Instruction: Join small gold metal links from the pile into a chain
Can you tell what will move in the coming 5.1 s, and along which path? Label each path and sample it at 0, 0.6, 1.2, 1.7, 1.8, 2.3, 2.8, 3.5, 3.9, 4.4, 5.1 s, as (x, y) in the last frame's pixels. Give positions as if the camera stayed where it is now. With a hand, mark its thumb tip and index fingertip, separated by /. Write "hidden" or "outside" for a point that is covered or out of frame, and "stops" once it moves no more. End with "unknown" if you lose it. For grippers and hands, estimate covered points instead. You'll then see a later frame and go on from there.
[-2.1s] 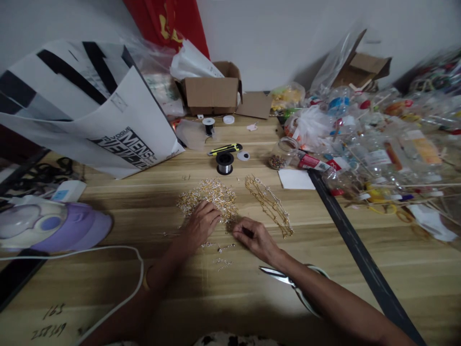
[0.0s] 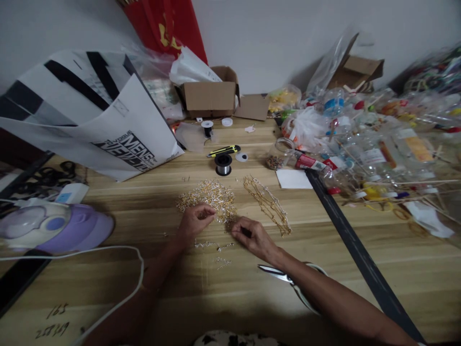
small gold link: (215, 214) (223, 220) (222, 218) (219, 215) (220, 214) (219, 214) (219, 211) (217, 211) (218, 212) (219, 228) (229, 227)
left hand: (214, 215)/(215, 214) (225, 223)/(224, 221) (223, 220)/(222, 219) (220, 218)/(221, 216) (220, 218)/(221, 215) (221, 217)/(218, 214) (219, 214)/(218, 211) (215, 213)/(218, 213) (217, 214)/(219, 214) (219, 231)/(219, 232) (230, 229)/(227, 228)

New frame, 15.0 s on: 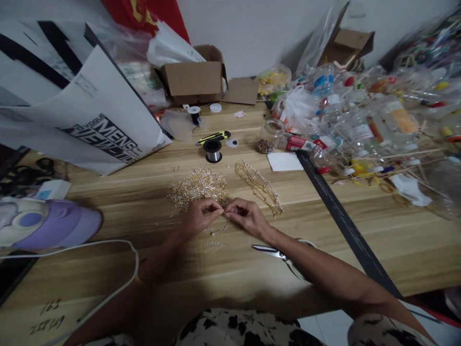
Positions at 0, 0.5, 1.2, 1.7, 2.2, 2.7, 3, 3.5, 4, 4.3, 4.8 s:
left hand: (222, 210)/(221, 214) (217, 206)/(216, 209) (207, 205)/(207, 208) (211, 205)/(212, 209) (206, 200)/(209, 202) stops

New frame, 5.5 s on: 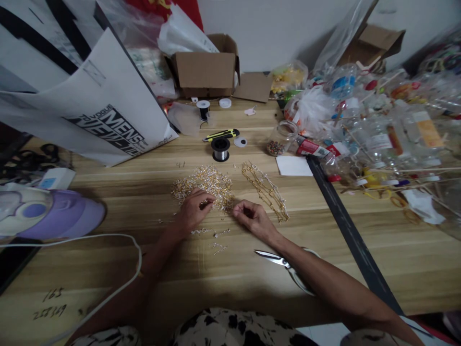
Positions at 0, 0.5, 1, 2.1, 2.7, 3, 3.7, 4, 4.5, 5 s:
small gold link: (215, 200) (215, 200) (214, 202) (227, 216) (227, 217) (227, 217) (227, 218) (226, 218) (224, 217) hidden
left hand: (213, 201)/(216, 203) (215, 200)/(216, 203) (214, 202)/(217, 202) (229, 217)/(227, 220) (229, 217)/(227, 221) (228, 217)/(226, 221) (228, 217)/(226, 220) (226, 217)/(225, 221) (224, 214)/(224, 221) (219, 211)/(219, 217)
right hand: (232, 212)/(236, 216) (232, 213)/(237, 216) (233, 212)/(238, 217) (231, 217)/(234, 220) (231, 217)/(234, 221) (231, 217)/(232, 220) (231, 219)/(230, 222) stops

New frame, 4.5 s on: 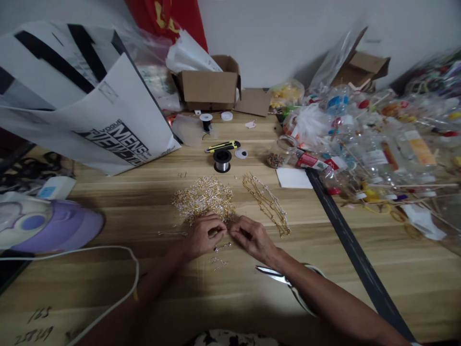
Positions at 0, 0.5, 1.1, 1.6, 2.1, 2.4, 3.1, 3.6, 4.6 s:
small gold link: hidden hidden hidden hidden hidden hidden (204, 200) (211, 205) (213, 208)
left hand: (226, 228)/(225, 234) (220, 224)/(221, 230) (199, 201)/(202, 195) (200, 202)/(203, 205) (197, 198)/(200, 199) (202, 196)/(203, 198) (203, 201)/(204, 203) (208, 209)/(210, 205) (210, 210)/(214, 213)

